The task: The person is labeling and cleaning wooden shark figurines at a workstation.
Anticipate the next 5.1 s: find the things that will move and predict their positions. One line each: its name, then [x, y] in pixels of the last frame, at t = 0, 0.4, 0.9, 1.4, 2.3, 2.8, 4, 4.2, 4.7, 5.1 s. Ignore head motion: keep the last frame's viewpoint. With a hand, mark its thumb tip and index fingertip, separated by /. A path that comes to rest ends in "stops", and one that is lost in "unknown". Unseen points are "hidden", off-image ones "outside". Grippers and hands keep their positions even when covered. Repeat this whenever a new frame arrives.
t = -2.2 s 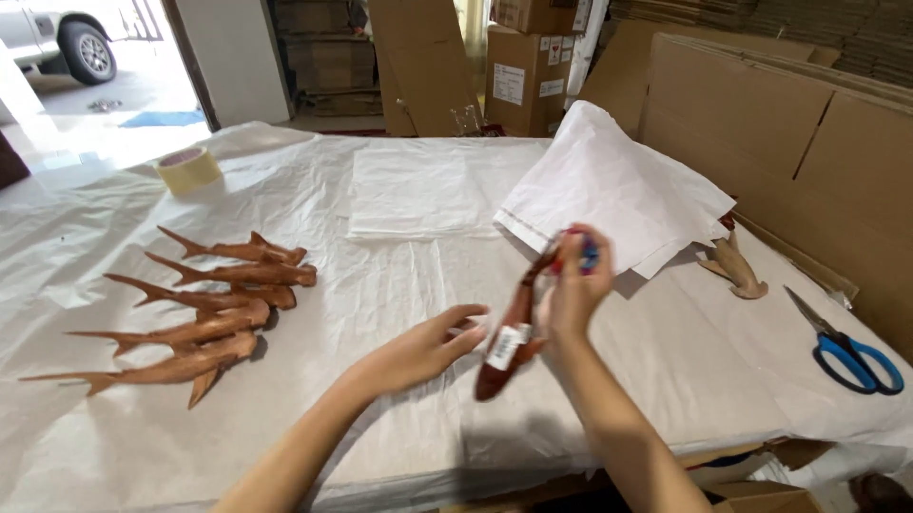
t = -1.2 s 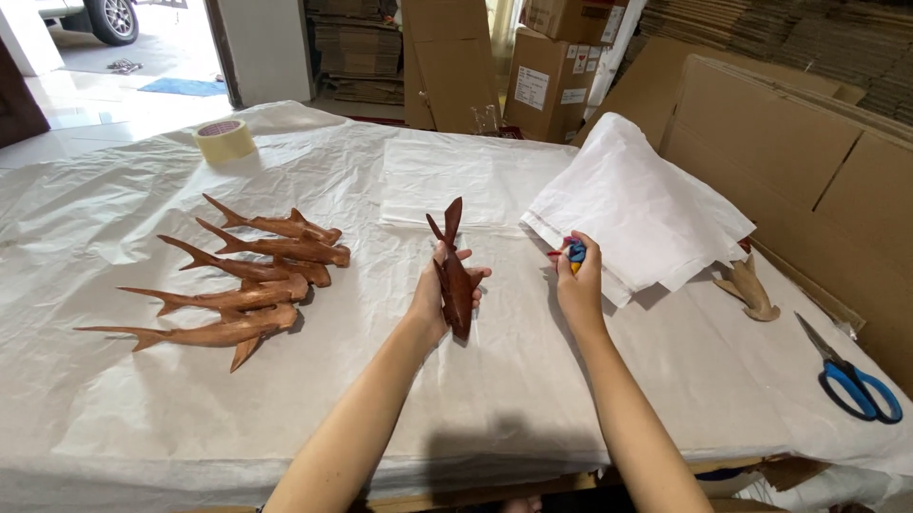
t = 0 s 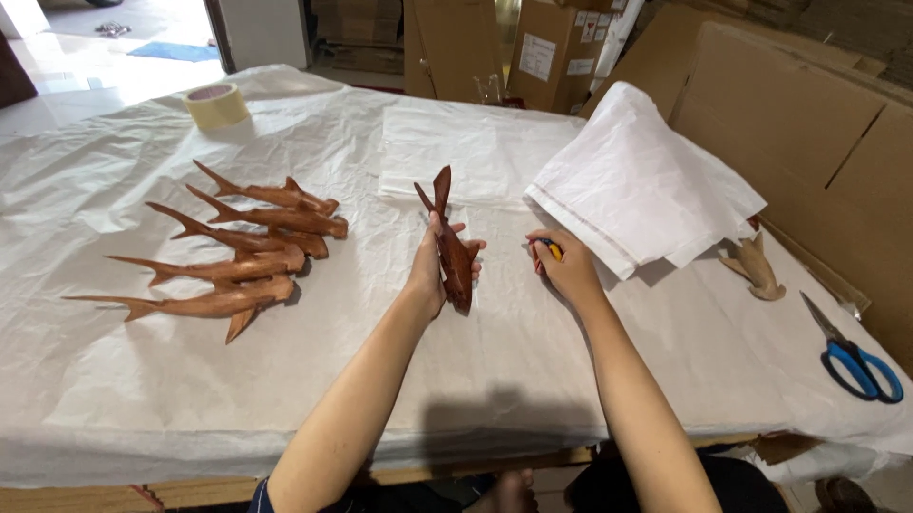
dark reddish-brown wooden shark figurine: [452, 251] [453, 251] [454, 253] [456, 251] [464, 252] [477, 248] [473, 246] [452, 243] [488, 263] [438, 225]
small multicolored cloth: [549, 249] [547, 253] [546, 257] [547, 258] [545, 260] [538, 242] [488, 235] [459, 242] [504, 226] [448, 247]
left hand: [431, 211]/[465, 227] [434, 213]/[466, 229] [434, 214]/[467, 230] [443, 225]/[459, 230] [459, 225]/[475, 236] [465, 231]/[477, 228] [459, 224]/[476, 237] [430, 216]/[452, 217] [493, 246]/[496, 243] [429, 209]/[428, 206]
right hand: [536, 244]/[527, 237] [536, 250]/[524, 244] [532, 253]/[521, 245] [534, 255]/[524, 248] [529, 260]/[521, 249] [535, 251]/[538, 206] [473, 234]/[471, 218] [459, 243]/[450, 225] [492, 224]/[501, 204] [449, 257]/[449, 238]

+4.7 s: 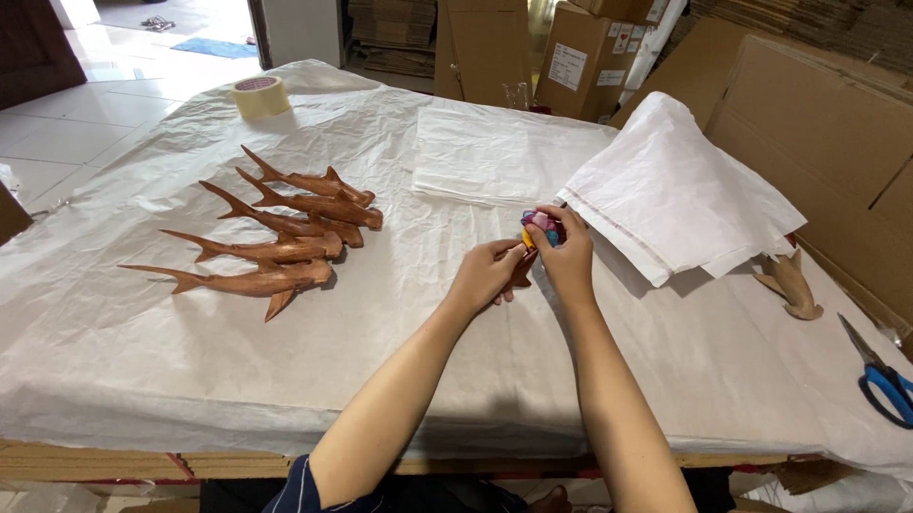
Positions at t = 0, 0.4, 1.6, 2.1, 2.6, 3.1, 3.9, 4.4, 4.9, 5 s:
dark reddish-brown wooden shark figurine: [519, 265] [472, 225] [486, 225] [502, 231] [497, 220] [506, 221] [463, 220] [517, 243] [484, 221] [493, 233]
small multicolored cloth: [538, 229] [482, 247] [514, 241] [519, 245] [516, 232] [556, 213] [467, 256] [547, 218] [488, 250] [509, 238]
left hand: [527, 248]/[528, 246] [465, 208]/[462, 206] [499, 237]/[480, 217] [508, 257]/[494, 224] [492, 230]/[492, 207] [495, 221]/[499, 203] [457, 211]/[457, 200] [520, 245]/[527, 214] [472, 224]/[478, 197] [489, 229]/[498, 200]
right hand: [526, 226]/[536, 207] [482, 256]/[483, 238] [513, 232]/[517, 212] [520, 239]/[519, 232] [505, 245]/[518, 217] [555, 213]/[555, 215] [461, 260]/[458, 245] [545, 211]/[558, 203] [479, 249]/[486, 231] [498, 234]/[508, 219]

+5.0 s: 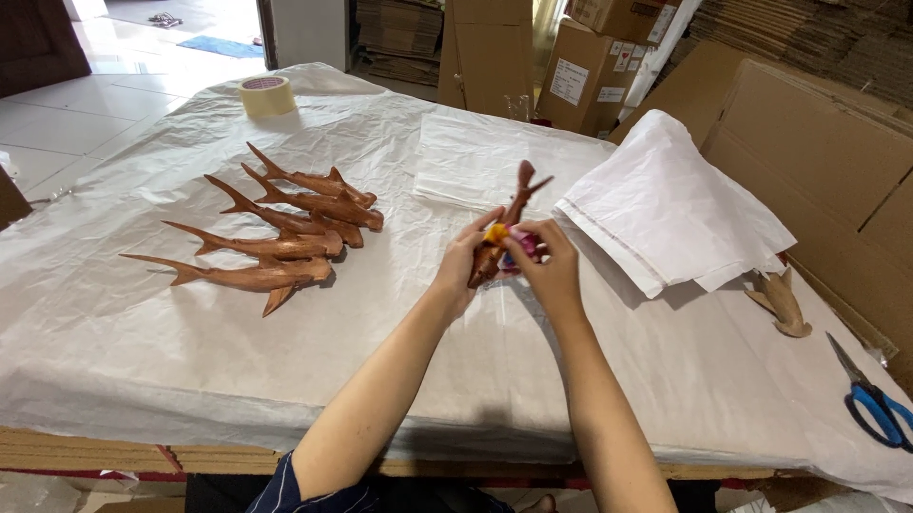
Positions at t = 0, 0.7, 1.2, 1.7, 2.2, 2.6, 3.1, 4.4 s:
dark reddish-brown wooden shark figurine: [496, 239] [472, 229] [505, 250] [489, 245] [526, 265] [513, 263] [532, 264] [511, 256]
small multicolored cloth: [512, 245] [481, 263] [527, 236] [502, 250] [593, 225] [550, 232] [577, 229] [536, 245]
left hand: [492, 235]/[502, 207] [454, 210]/[459, 189] [503, 218]/[500, 199] [481, 206]/[484, 206] [538, 259]/[542, 242] [526, 247]/[530, 232] [542, 260]/[545, 236] [530, 254]/[521, 239]
right hand: [501, 240]/[512, 226] [469, 265]/[473, 247] [519, 232]/[528, 221] [491, 247]/[497, 230] [586, 216]/[601, 213] [555, 225]/[564, 215] [580, 232]/[583, 227] [532, 243]/[533, 226]

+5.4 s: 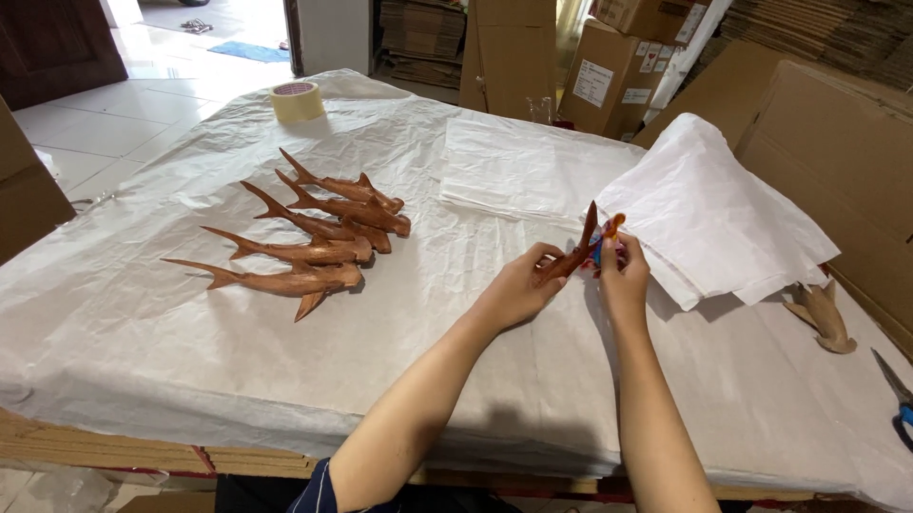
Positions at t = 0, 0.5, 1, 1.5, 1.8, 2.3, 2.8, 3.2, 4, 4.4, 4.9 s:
dark reddish-brown wooden shark figurine: [561, 265] [552, 278] [544, 281] [547, 276] [547, 283] [545, 255] [547, 258] [534, 250] [533, 255] [525, 261] [521, 264]
small multicolored cloth: [606, 242] [604, 247] [598, 243] [595, 241] [598, 240] [589, 235] [584, 243] [560, 244] [557, 248] [549, 255] [542, 264]
left hand: [568, 283]/[567, 256] [610, 354]/[623, 308] [605, 384]/[631, 340] [594, 363]/[639, 327] [542, 248]/[528, 246] [542, 273]/[534, 257] [539, 280]/[532, 259] [538, 267]/[530, 257] [536, 269]/[535, 239] [530, 279]/[530, 236] [529, 277]/[526, 239]
right hand: [606, 240]/[608, 234] [580, 239]/[593, 241] [569, 237]/[583, 237] [576, 240]/[580, 245] [577, 236]/[591, 232] [602, 230]/[592, 229] [590, 238]/[593, 221] [558, 241]/[565, 229] [557, 244]/[565, 232] [542, 247]/[545, 238] [535, 260]/[531, 250]

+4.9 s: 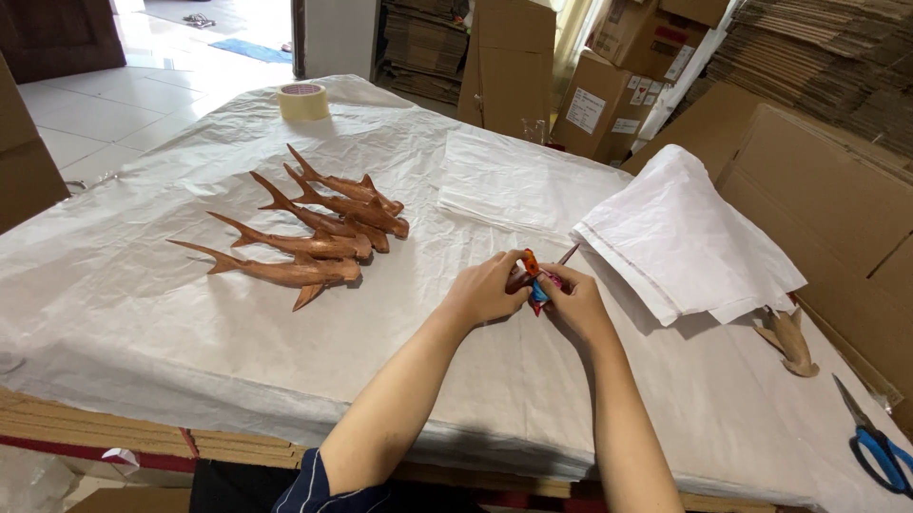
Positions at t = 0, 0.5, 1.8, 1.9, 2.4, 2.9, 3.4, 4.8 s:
dark reddish-brown wooden shark figurine: [519, 281] [525, 282] [541, 277] [538, 278] [544, 284] [536, 263] [550, 268] [537, 273]
small multicolored cloth: [539, 282] [542, 281] [570, 264] [562, 270] [604, 260] [563, 264] [606, 252] [594, 253]
left hand: [528, 294]/[526, 256] [538, 302]/[516, 245] [542, 302]/[546, 266] [539, 302]/[543, 267] [543, 306]/[550, 275] [538, 283]/[540, 252] [541, 270]/[545, 251] [532, 266]/[534, 259]
right hand: [533, 278]/[530, 267] [539, 274]/[540, 265] [571, 261]/[603, 255] [561, 264]/[582, 260] [611, 256]/[624, 253] [560, 257]/[575, 240] [607, 246]/[619, 239] [596, 247]/[616, 240]

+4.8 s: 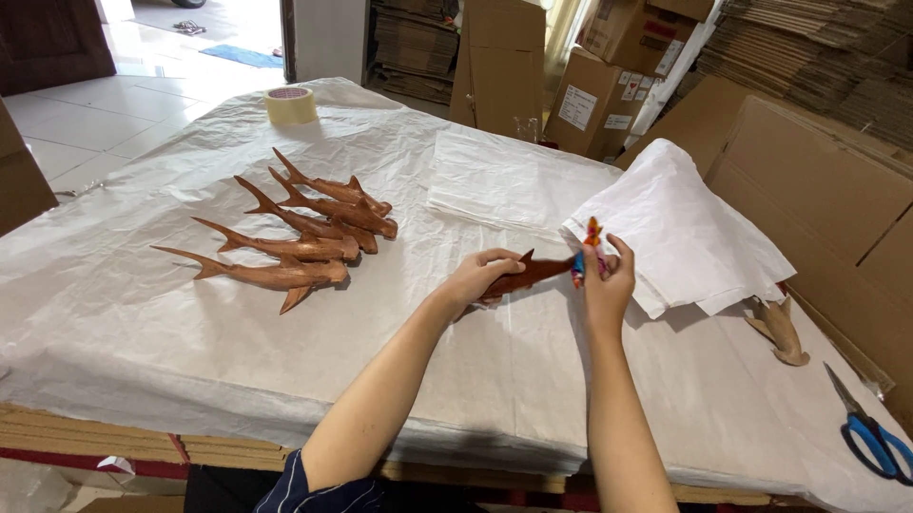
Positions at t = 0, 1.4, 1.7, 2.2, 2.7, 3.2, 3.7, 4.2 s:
dark reddish-brown wooden shark figurine: [529, 274] [545, 285] [543, 272] [542, 265] [545, 269] [537, 265] stops
small multicolored cloth: [588, 252] [626, 259] [630, 257] [622, 256] [611, 260] [577, 249] [567, 253] [567, 250]
left hand: [524, 268]/[526, 260] [539, 312]/[524, 271] [536, 288]/[520, 262] [523, 254]/[516, 273] [543, 290]/[534, 269] [536, 281]/[530, 266] stops
right hand: [589, 246]/[609, 238] [632, 250]/[624, 255] [634, 250]/[623, 254] [636, 248]/[623, 236] [618, 249]/[614, 261] [574, 256]/[583, 240] [567, 253]/[575, 242] [563, 252]/[574, 241]

